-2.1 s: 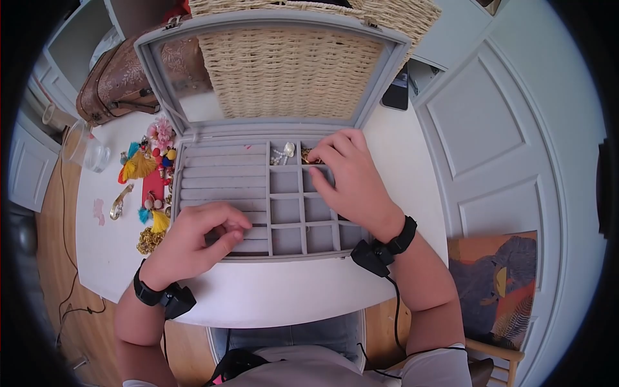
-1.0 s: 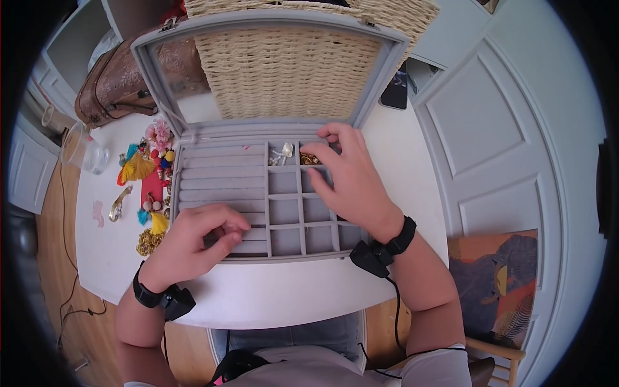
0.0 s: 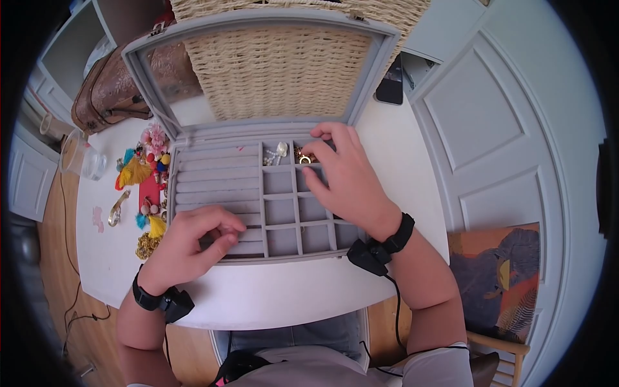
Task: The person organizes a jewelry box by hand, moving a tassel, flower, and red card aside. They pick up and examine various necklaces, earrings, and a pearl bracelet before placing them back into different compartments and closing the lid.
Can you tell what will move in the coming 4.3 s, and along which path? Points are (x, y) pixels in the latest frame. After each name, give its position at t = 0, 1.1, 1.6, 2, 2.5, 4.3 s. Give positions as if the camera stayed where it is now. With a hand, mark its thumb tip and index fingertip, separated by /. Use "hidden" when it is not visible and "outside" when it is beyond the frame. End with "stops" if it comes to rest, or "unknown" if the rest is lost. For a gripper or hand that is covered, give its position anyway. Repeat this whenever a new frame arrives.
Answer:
right hand: (311, 171)/(311, 154) (310, 171)/(315, 154) (314, 168)/(317, 158) (317, 162)/(317, 156) (317, 153)/(322, 149) (310, 164)/(312, 160)

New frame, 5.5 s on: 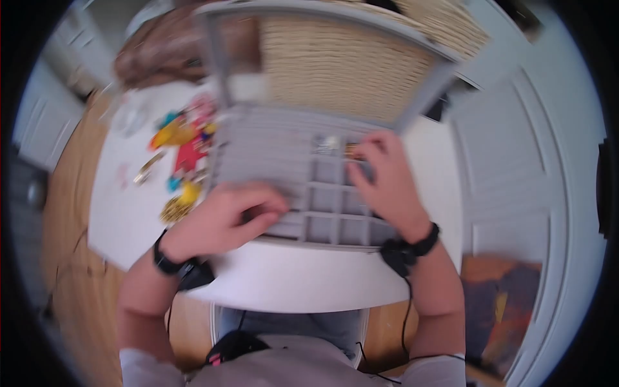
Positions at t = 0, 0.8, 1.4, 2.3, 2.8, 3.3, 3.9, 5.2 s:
thick gold chain necklace: (175, 209) (175, 209) (175, 209) (177, 212) (175, 218) (177, 217) (176, 225) (300, 205)
left hand: (269, 212)/(276, 208) (191, 164)/(197, 153) (157, 216)/(147, 201) (165, 229)/(164, 216) (158, 234)/(158, 226) (170, 234)/(163, 217) (174, 231)/(170, 217) (262, 202)/(276, 195)

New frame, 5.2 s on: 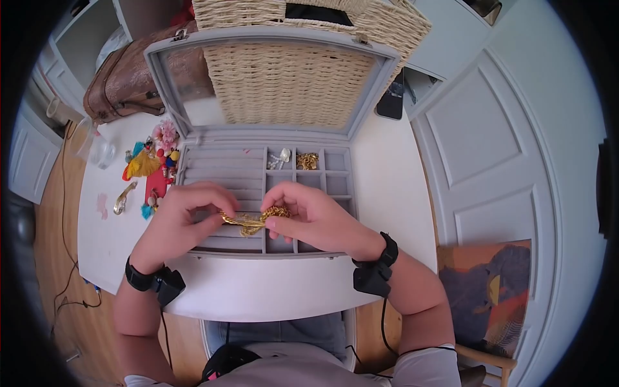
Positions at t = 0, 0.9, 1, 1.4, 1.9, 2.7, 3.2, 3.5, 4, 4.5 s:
thick gold chain necklace: (253, 221) (231, 209) (231, 215) (218, 200) (251, 192) (259, 198) (248, 197) stops
left hand: (221, 221)/(231, 214) (174, 185)/(180, 196) (173, 190)/(179, 202) (125, 172)/(132, 181) (188, 181)/(189, 183) (202, 189)/(203, 193) (186, 208)/(204, 198) (186, 207)/(207, 183) (195, 214)/(216, 196) (203, 217)/(219, 175)
right hand: (269, 223)/(260, 212) (277, 227)/(271, 214) (275, 230)/(274, 220) (288, 209)/(300, 209) (332, 149)/(319, 164) (333, 156)/(317, 162) (309, 182)/(296, 160) (302, 186)/(285, 158) (296, 200)/(277, 170) (296, 196)/(271, 174)

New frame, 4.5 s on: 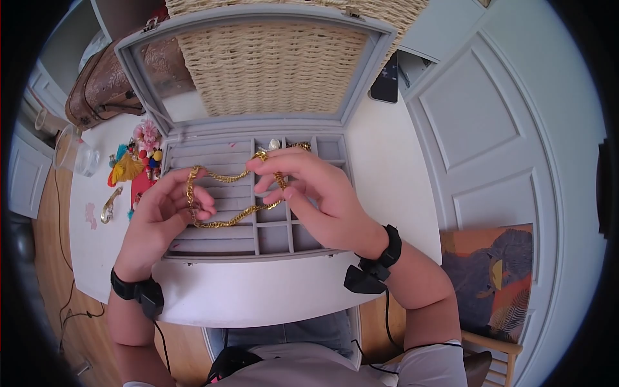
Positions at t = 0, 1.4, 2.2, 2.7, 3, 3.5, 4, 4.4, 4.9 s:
thick gold chain necklace: (236, 193) (235, 224) (237, 224) (236, 225) (236, 223) (236, 222) stops
left hand: (189, 219)/(203, 173) (226, 235)/(230, 226) (229, 236)/(228, 227) (226, 235)/(225, 228) (226, 238)/(221, 230) (228, 239)/(223, 231) (231, 239)/(226, 228) (229, 235)/(224, 226) (224, 231)/(221, 223)
right hand: (287, 190)/(257, 168) (244, 244)/(231, 204) (241, 242)/(240, 218) (243, 242)/(244, 225) (243, 236)/(242, 220) (243, 235)/(236, 219) (245, 238)/(234, 220) (245, 240)/(234, 220) (246, 240)/(230, 213)

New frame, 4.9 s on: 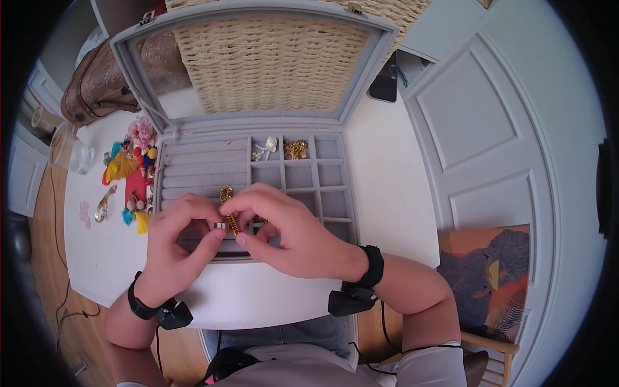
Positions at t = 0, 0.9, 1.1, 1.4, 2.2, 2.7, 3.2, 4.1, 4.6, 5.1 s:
left hand: (219, 231)/(217, 222) (224, 238)/(222, 227) (223, 237)/(224, 227) (225, 236)/(224, 229) (226, 246)/(222, 238) (225, 240)/(223, 231) (225, 240)/(226, 229) (229, 250)/(228, 240) (234, 256)/(231, 245) (230, 251)/(228, 244)
right hand: (243, 241)/(226, 213) (241, 235)/(233, 224) (243, 239)/(238, 225) (242, 241)/(239, 226) (239, 244)/(241, 232) (240, 246)/(243, 232) (241, 244)/(240, 232) (244, 245)/(237, 229) (243, 248)/(237, 232) (243, 245)/(236, 222)

